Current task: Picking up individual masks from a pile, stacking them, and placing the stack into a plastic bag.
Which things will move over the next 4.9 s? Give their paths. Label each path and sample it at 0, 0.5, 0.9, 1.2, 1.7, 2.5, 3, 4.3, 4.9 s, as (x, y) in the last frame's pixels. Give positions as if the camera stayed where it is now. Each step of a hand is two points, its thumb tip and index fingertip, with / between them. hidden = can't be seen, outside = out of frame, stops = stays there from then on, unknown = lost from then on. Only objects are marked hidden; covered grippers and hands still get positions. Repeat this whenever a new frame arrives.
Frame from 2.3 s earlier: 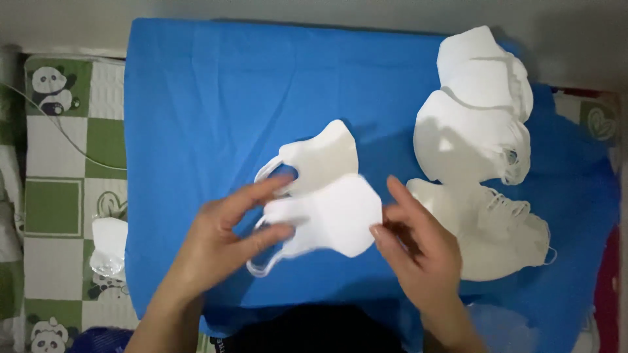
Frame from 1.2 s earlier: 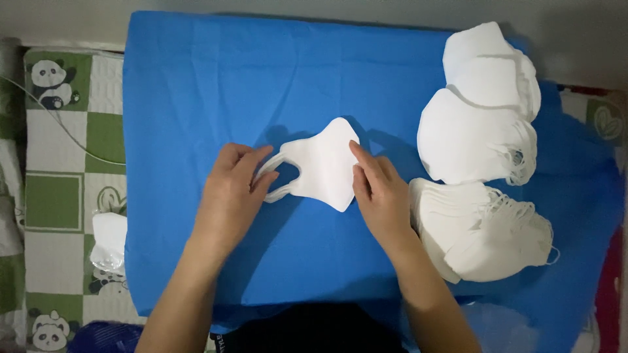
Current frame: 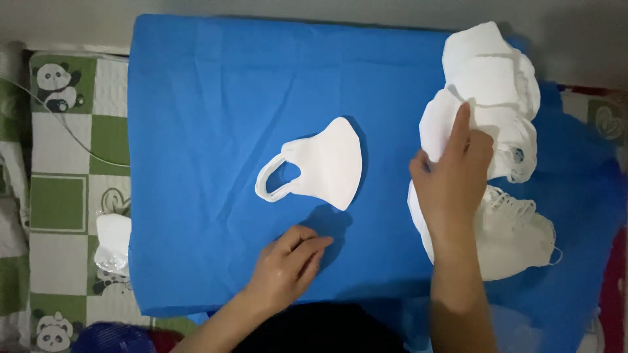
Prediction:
white folded face mask: (461, 129) (486, 135) (339, 230) (341, 170) (329, 167) (327, 167) (329, 163) (329, 163) hidden
white folded face mask: hidden (459, 147) (459, 147) (459, 147) (459, 147) (459, 147) (454, 139) (346, 210) (332, 170)
left hand: (322, 252)/(329, 240) (307, 239)/(316, 227) (302, 233)/(297, 178) (273, 175)/(276, 158) (272, 171)/(274, 155) (274, 171)/(274, 156) (315, 257)/(324, 242) (285, 217)/(290, 196) (270, 174)/(272, 159)
right hand: (420, 150)/(467, 107) (486, 175)/(490, 161) (373, 239)/(362, 243) (370, 180)/(384, 144) (355, 174)/(356, 152) (354, 178)/(350, 159) (414, 153)/(469, 110) (377, 214)/(385, 181) (360, 170)/(363, 145)

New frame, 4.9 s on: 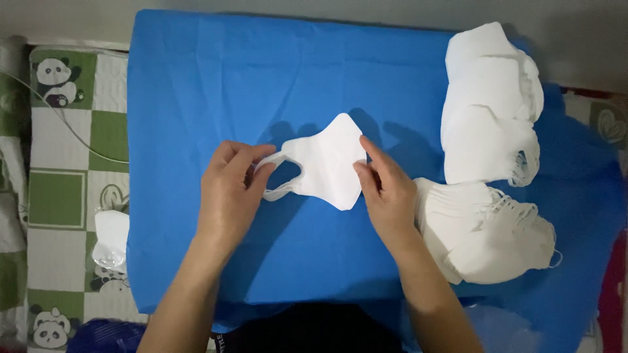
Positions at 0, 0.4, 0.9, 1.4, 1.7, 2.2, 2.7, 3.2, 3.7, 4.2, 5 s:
bunch of white face masks: (483, 231) (483, 231) (483, 231) (483, 231) (476, 226) (478, 229) (469, 220) (496, 224) (500, 153) (495, 165) (495, 165)
white folded face mask: hidden hidden hidden hidden hidden hidden hidden hidden hidden (499, 168) (371, 275)
left hand: (268, 166)/(270, 151) (271, 171)/(270, 152) (273, 176)/(270, 153) (307, 254)/(314, 239) (332, 269)/(339, 255) (330, 266)/(339, 250) (330, 268)/(338, 254) (332, 268)/(339, 253) (331, 266)/(339, 252) (333, 270)/(341, 255) (318, 288)/(307, 198)
right hand: (358, 164)/(361, 139) (355, 169)/(355, 145) (355, 177)/(350, 158) (460, 293)/(493, 252) (487, 282)/(500, 249) (492, 269)/(502, 235) (415, 241)/(455, 221) (479, 250)/(519, 226) (451, 174)/(502, 154) (460, 195)/(481, 178) (412, 294)/(412, 306)

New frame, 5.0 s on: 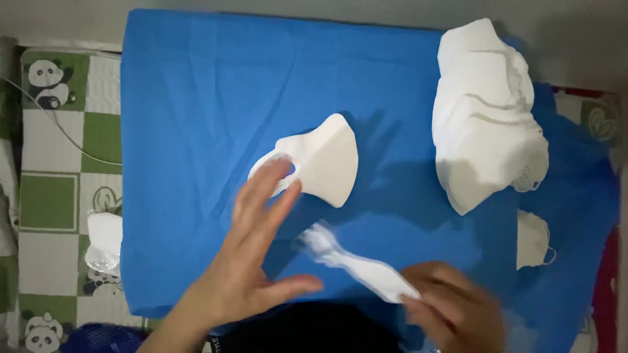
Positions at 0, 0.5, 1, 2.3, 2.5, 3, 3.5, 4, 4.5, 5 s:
white folded face mask: (369, 273) (299, 203) (316, 197) (320, 166) (320, 165) (325, 167) (325, 167) (325, 167) (325, 167) hidden
white folded face mask: (488, 165) (488, 165) (488, 165) (488, 165) (488, 165) (488, 165) (497, 168) (504, 164) (365, 277) (335, 164)
left hand: (316, 284)/(304, 194) (291, 198)/(299, 194) (294, 186)/(306, 185) (265, 173)/(270, 153) (263, 171)/(273, 154) (255, 211)/(256, 192) (321, 266)/(330, 252) (322, 268)/(331, 255) (319, 283)/(324, 215) (271, 170)/(275, 143)
right hand: (410, 290)/(410, 302) (356, 201)/(359, 160) (340, 196)/(340, 155) (349, 176)/(345, 152) (349, 176)/(344, 153) (432, 190)/(455, 169) (453, 198)/(483, 171) (474, 192)/(482, 179) (414, 281)/(409, 280) (369, 170)/(376, 137)

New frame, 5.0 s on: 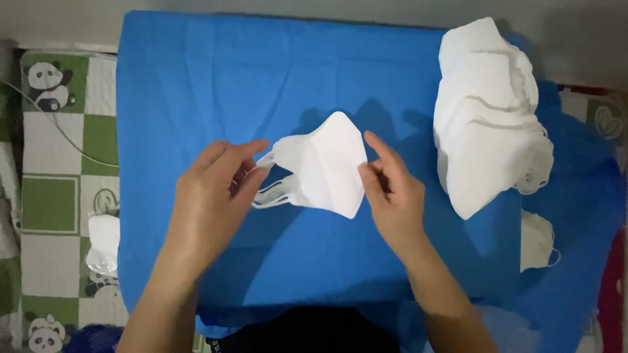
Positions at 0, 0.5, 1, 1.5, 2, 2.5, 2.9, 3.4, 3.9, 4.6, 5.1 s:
white folded face mask: (492, 168) (492, 168) (492, 168) (492, 168) (494, 164) (503, 164) (531, 262) (336, 181) (321, 159) stops
left hand: (262, 172)/(266, 144) (262, 163)/(267, 140) (261, 169)/(265, 151) (273, 195)/(265, 165) (343, 271)/(348, 256) (344, 272)/(351, 257) (325, 268)/(326, 241) (267, 195)/(271, 171) (263, 163)/(264, 143) (264, 170)/(268, 149) (322, 263)/(328, 239)
right hand: (363, 171)/(369, 138) (345, 172)/(348, 146) (350, 171)/(342, 150) (391, 188)/(394, 166) (450, 194)/(484, 171) (481, 197)/(487, 189) (488, 250)/(481, 250) (368, 204)/(381, 168) (352, 178)/(350, 153) (351, 182)/(343, 160) (442, 189)/(479, 169)

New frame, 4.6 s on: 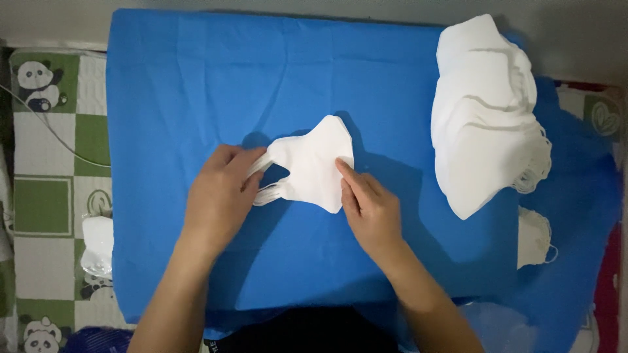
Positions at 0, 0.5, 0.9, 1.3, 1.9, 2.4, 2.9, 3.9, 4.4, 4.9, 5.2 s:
white folded face mask: (489, 169) (489, 169) (491, 167) (518, 185) (338, 254) (318, 166) stops
white folded face mask: hidden hidden hidden (485, 172) (485, 172) (485, 172) (485, 172) (488, 166) (487, 168) (365, 264) (328, 198)
left hand: (258, 173)/(262, 152) (317, 269)/(324, 245) (343, 284)/(352, 269) (341, 285)/(350, 270) (277, 255)/(283, 240) (257, 166)/(261, 148) (261, 176)/(258, 153) (333, 270)/(340, 253) (333, 271)/(341, 254) (312, 282)/(298, 203) (265, 216)/(269, 204)
right hand: (347, 184)/(339, 162) (439, 191)/(477, 172) (447, 194)/(481, 171) (522, 214)/(515, 220) (372, 266)/(370, 265) (350, 180)/(352, 153) (346, 182)/(340, 161) (447, 191)/(487, 168) (480, 197)/(484, 187) (405, 281)/(402, 276) (360, 220)/(361, 195)

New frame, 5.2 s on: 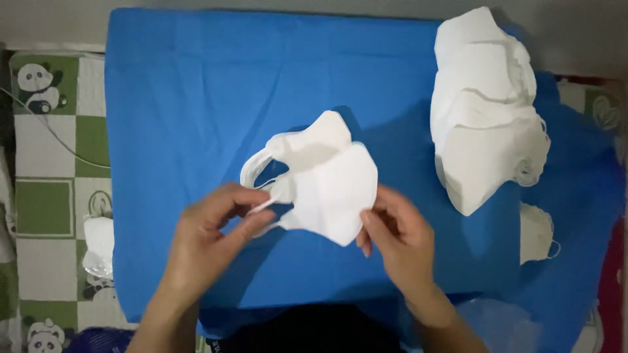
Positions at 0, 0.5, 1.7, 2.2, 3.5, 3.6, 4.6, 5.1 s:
white folded face mask: (333, 193) (317, 161) (315, 158) (320, 153) (320, 153) (320, 153) hidden hidden
white folded face mask: (487, 166) (487, 166) (487, 166) (487, 166) (354, 214) (347, 193) (316, 159) (319, 160)
left hand: (269, 214)/(273, 201) (257, 159)/(259, 149) (258, 170)/(263, 150) (286, 230)/(289, 209) (284, 231)/(290, 199) (272, 210)/(276, 180) (259, 172)/(262, 143) (265, 174)/(251, 140)
right hand: (364, 216)/(365, 191) (353, 179)/(352, 153) (351, 179)/(344, 157) (430, 180)/(460, 158) (389, 225)/(383, 218) (384, 207)/(387, 178) (343, 175)/(341, 154) (365, 175)/(364, 150)

